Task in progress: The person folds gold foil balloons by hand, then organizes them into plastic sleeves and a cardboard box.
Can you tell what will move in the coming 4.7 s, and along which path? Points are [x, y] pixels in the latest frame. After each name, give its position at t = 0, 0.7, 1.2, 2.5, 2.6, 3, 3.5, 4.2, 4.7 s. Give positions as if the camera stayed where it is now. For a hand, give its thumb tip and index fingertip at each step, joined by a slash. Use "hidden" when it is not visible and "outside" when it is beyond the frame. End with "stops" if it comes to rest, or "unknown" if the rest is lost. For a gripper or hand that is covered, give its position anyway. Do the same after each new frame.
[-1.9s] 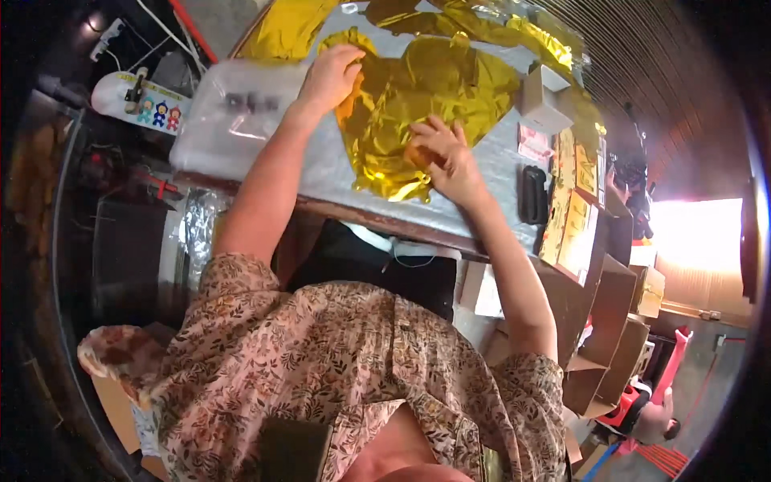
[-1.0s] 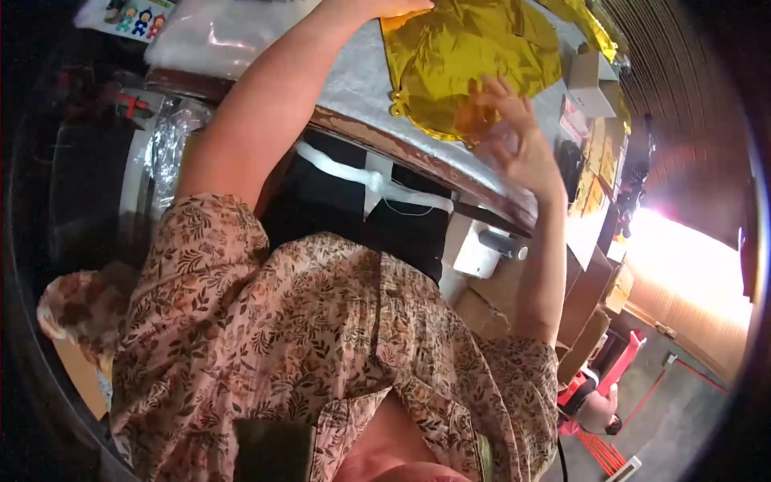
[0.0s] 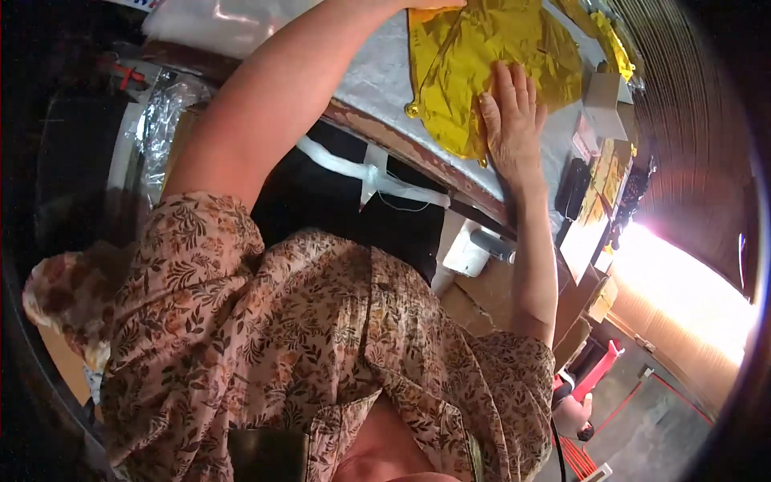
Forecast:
left hand: [457, 3]/outside [475, 12]/outside [478, 23]/[470, 6] [465, 26]/[472, 7] [463, 25]/[470, 6] [466, 31]/[472, 12] [468, 30]/[471, 9] [468, 23]/[464, 7] [467, 22]/[463, 7]
right hand: [478, 100]/[500, 67] [473, 100]/[495, 66] [498, 95]/[516, 71] [502, 88]/[524, 65] [518, 70]/[537, 50] [521, 57]/[534, 43] [515, 64]/[532, 50] stops

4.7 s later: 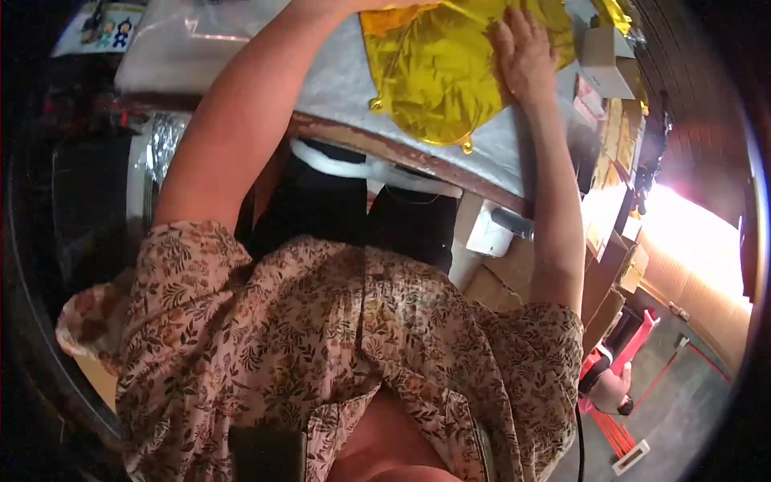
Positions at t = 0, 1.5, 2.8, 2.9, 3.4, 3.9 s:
wide gold foil letter balloon: [452, 60] [448, 33] stops
gold foil letter balloon with valve tab: hidden [649, 100] [616, 106] [615, 110] [612, 93] [611, 91]
left hand: outside outside [618, 99]/[618, 95] [620, 95]/[619, 92] [640, 104]/[631, 84] [650, 87]/[638, 76]
right hand: [495, 25]/[515, 9] [484, 21]/[508, 6] [627, 199]/[625, 188] [630, 191]/[629, 183] [628, 123]/[638, 118] [628, 138]/[633, 143]

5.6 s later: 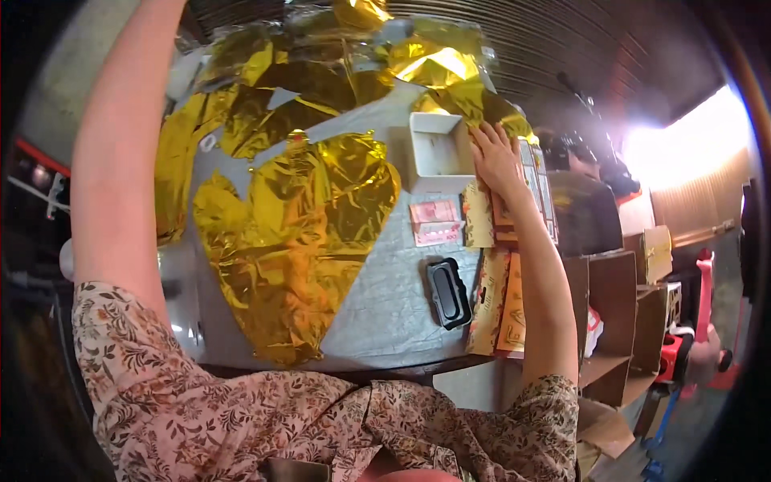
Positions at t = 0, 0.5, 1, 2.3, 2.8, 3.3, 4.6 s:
gold foil letter balloon with valve tab: [359, 12] [179, 91] [295, 386] [486, 48] [285, 270] [294, 271] [315, 279]
left hand: outside outside [138, 429]/[130, 385] unknown
right hand: [472, 145]/[474, 126] outside [25, 195]/[52, 106] [680, 138]/[711, 97] [309, 340]/[288, 325] [290, 366]/[281, 319] [316, 269]/[313, 234]

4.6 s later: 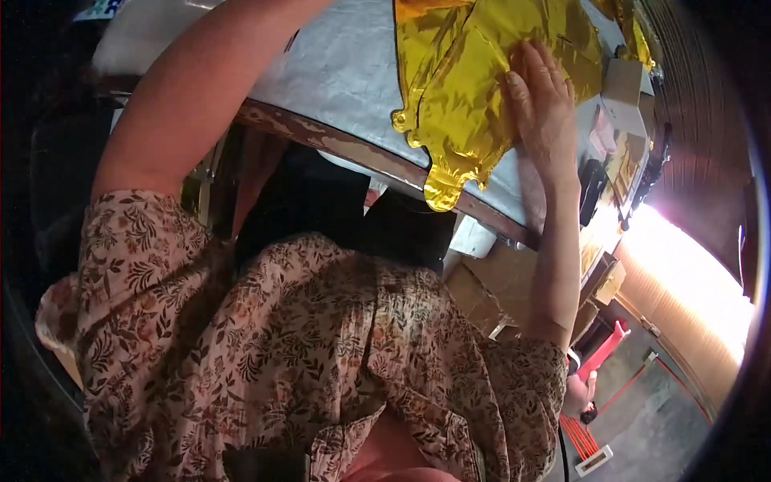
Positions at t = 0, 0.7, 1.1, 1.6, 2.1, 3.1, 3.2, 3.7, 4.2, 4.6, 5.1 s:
wide gold foil letter balloon: [424, 48] [424, 48] [424, 48] [424, 48] [424, 48] [424, 48] [424, 48] [424, 48] [423, 44] [421, 43] [432, 7]
gold foil letter balloon with valve tab: [494, 84] [491, 55] [496, 45] [495, 46] [492, 49] [492, 47] [491, 48] [495, 46] [495, 56] [500, 50] [504, 38]
left hand: outside outside outside outside outside outside outside outside [471, 17]/outside [470, 17]/outside outside
right hand: [508, 77]/[525, 47] [499, 80]/[521, 47] [495, 75]/[518, 42] [497, 75]/[521, 44] [493, 75]/[519, 46] [492, 73]/[517, 46] [492, 73]/[518, 46] [493, 75]/[518, 46] [498, 73]/[523, 45] [487, 94]/[508, 58] [482, 88]/[505, 54]

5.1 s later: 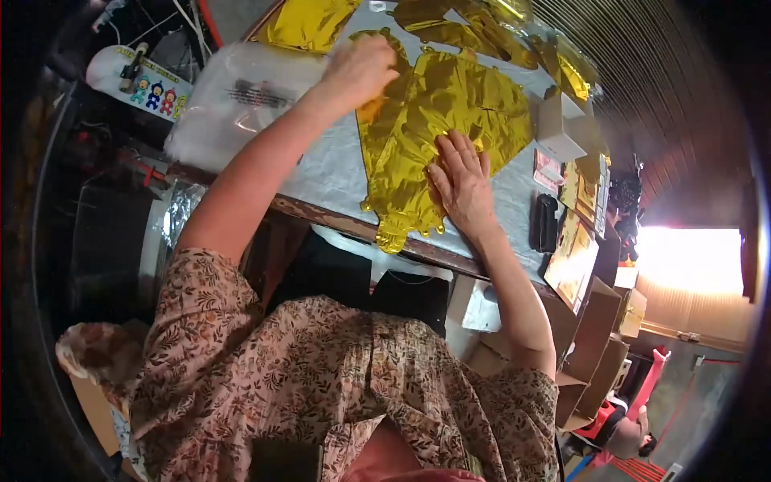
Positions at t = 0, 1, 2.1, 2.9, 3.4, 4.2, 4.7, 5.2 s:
wide gold foil letter balloon: [381, 120] [378, 106] [379, 110] [377, 129] [374, 120] [377, 112] [379, 100] [387, 98]
left hand: [395, 72]/[384, 61] [368, 62]/[348, 48] [381, 55]/[376, 39] [423, 85]/[406, 77] [423, 72]/[408, 69] [405, 61]/[391, 55] [368, 55]/[350, 44] [396, 72]/[365, 11]

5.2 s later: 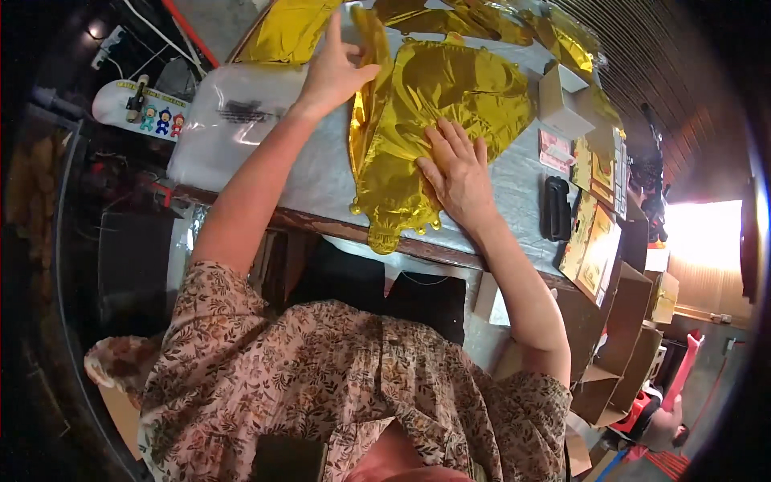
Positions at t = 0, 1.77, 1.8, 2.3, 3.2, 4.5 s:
wide gold foil letter balloon: [369, 96] [410, 124] [407, 125] [399, 121] [406, 122] [405, 126]
gold foil letter balloon with valve tab: [428, 123] [441, 135] [441, 136] [433, 137] [436, 131] [435, 141]
left hand: [378, 70]/[336, 15] [408, 92]/[408, 71] [405, 91]/[404, 72] [407, 91]/[405, 74] [408, 92]/[406, 80] [401, 73]/[410, 65]
right hand: [424, 162]/[433, 130] [430, 157]/[439, 117] [422, 156]/[428, 116] [386, 180]/[374, 144] [392, 186]/[377, 155] [384, 202]/[366, 167]

